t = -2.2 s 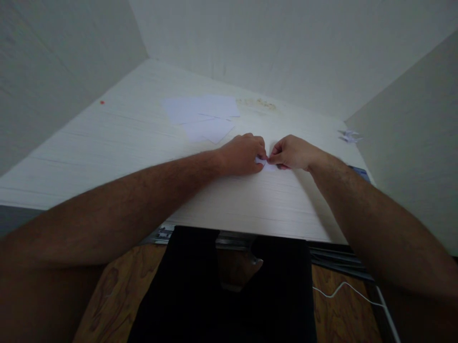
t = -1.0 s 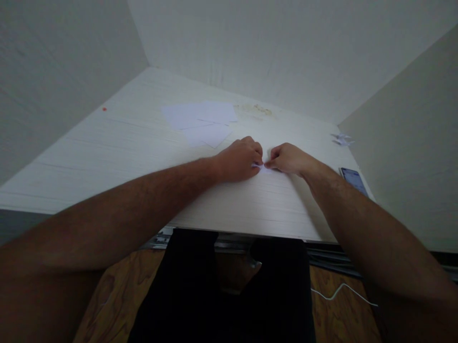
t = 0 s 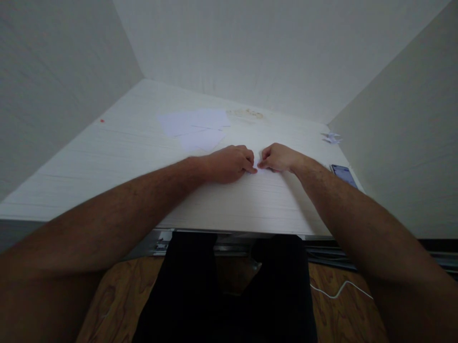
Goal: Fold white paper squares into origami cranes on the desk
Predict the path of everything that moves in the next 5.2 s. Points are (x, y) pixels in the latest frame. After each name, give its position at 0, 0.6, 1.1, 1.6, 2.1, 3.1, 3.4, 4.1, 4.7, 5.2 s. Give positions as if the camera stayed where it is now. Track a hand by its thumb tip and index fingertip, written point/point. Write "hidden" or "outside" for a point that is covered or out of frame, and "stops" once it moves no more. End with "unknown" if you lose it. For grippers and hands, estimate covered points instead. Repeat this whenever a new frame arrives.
left hand: (244, 169)/(256, 175) (239, 175)/(253, 179) (248, 173)/(251, 171) (249, 179)/(256, 172) stops

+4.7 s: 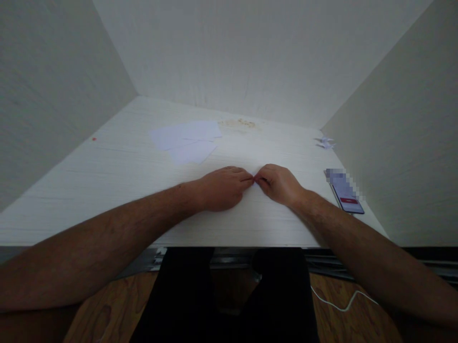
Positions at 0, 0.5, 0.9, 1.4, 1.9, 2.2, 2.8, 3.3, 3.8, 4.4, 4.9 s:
folded white paper crane: (254, 179) (253, 178) (251, 177) (251, 179) (250, 172) (241, 169) (237, 163) (236, 165) (236, 158) stops
left hand: (241, 191)/(254, 186) (242, 191)/(253, 183) (242, 190)/(251, 182) (242, 190)/(242, 178) (244, 184)/(241, 180) (238, 173)/(234, 174) (238, 169)/(237, 162) (236, 159)/(234, 155) (233, 156)/(234, 148) (234, 153)/(232, 148) (237, 153)/(232, 150)
right hand: (257, 179)/(255, 182) (259, 183)/(258, 187) (261, 185)/(254, 180) (261, 187)/(256, 183) (253, 178)/(253, 168) (246, 172)/(247, 168) (244, 167)/(243, 162) (237, 157)/(242, 157) (239, 155)/(242, 151) (241, 152)/(244, 150) (242, 151)/(241, 153)

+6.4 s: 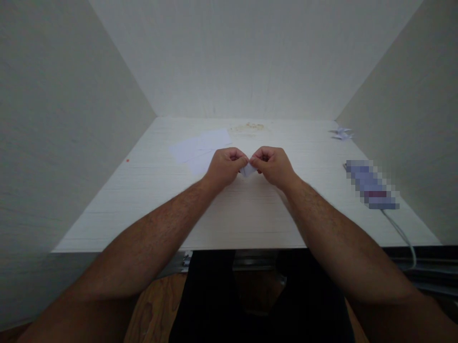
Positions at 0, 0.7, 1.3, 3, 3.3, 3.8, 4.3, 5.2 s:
folded white paper crane: (248, 169) (248, 161) (248, 161) (249, 153) (249, 155) (251, 159) (249, 157) (247, 159)
left hand: (247, 160)/(246, 163) (249, 162)/(248, 157) (247, 158)/(245, 158) (254, 165)/(251, 143) (248, 166)/(251, 144) (237, 164)/(247, 145) (254, 164)/(249, 145) (247, 162)/(252, 149)
right hand: (250, 160)/(252, 164) (252, 154)/(255, 157) (257, 155)/(254, 153) (250, 162)/(254, 163) (254, 159)/(258, 162) (263, 155)/(265, 158) (255, 157)/(258, 158) (256, 156)/(249, 152)

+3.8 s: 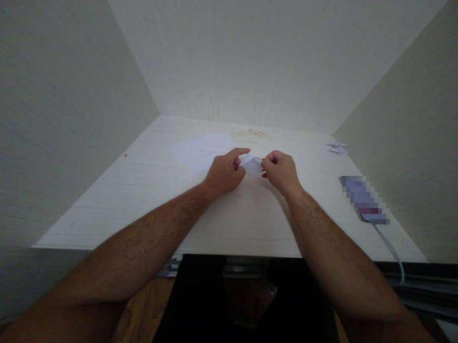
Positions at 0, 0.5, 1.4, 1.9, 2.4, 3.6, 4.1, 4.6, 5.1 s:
left hand: (238, 169)/(248, 152) (254, 171)/(250, 152) (247, 168)/(253, 155) (249, 166)/(252, 157) (256, 174)/(259, 157) (252, 163)/(253, 156) (246, 164)/(249, 159) stops
right hand: (263, 163)/(265, 166) (256, 164)/(258, 165) (257, 163)/(250, 158) (254, 160)/(256, 161) (256, 162)/(258, 159) (263, 158)/(258, 149) (255, 170)/(256, 168) (258, 163)/(263, 159) (259, 159)/(262, 157)

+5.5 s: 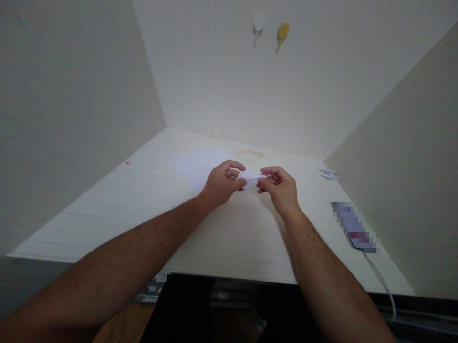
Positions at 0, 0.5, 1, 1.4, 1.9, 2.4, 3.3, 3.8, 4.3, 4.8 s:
left hand: (249, 183)/(245, 170) (251, 185)/(245, 178) (252, 186)/(247, 176) (252, 184)/(246, 177) (251, 183)/(245, 183) (245, 182)/(245, 182) (249, 183)/(241, 188) (246, 183)/(241, 188) (251, 184)/(247, 181) (251, 182)/(247, 183)
right hand: (258, 180)/(262, 173) (254, 182)/(257, 178) (252, 181)/(257, 180) (251, 181)/(255, 185) (250, 182)/(253, 186) (249, 183)/(253, 183) (249, 182)/(250, 185) (250, 184)/(257, 188) (252, 181)/(257, 182) (253, 181)/(259, 180)

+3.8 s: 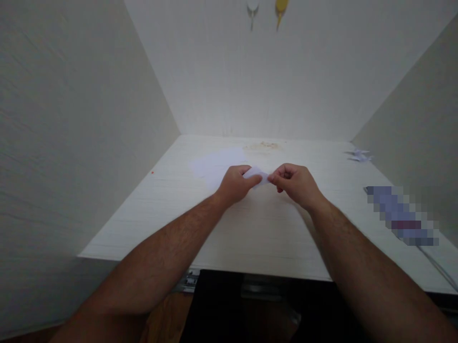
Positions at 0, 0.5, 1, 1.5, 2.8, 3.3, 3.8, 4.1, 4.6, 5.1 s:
folded white paper crane: (258, 176) (261, 174) (265, 180) (266, 183) (258, 178) (259, 182) (259, 181) (260, 181) (261, 180) (265, 174)
left hand: (262, 177)/(257, 182) (267, 177)/(262, 174) (267, 174)/(263, 177) (271, 177)/(268, 178) (266, 175)/(263, 174) (268, 176)/(265, 178) (270, 178)/(266, 178) (270, 176)/(266, 178) (268, 175)/(265, 177) (274, 188)/(268, 167)
right hand: (266, 177)/(274, 181) (267, 174)/(273, 174) (269, 173)/(275, 172) (267, 174)/(270, 174) (267, 171)/(269, 173) (269, 175)/(269, 174) (270, 175)/(271, 176) (268, 175)/(271, 175) (270, 173)/(272, 174) (280, 165)/(282, 168)

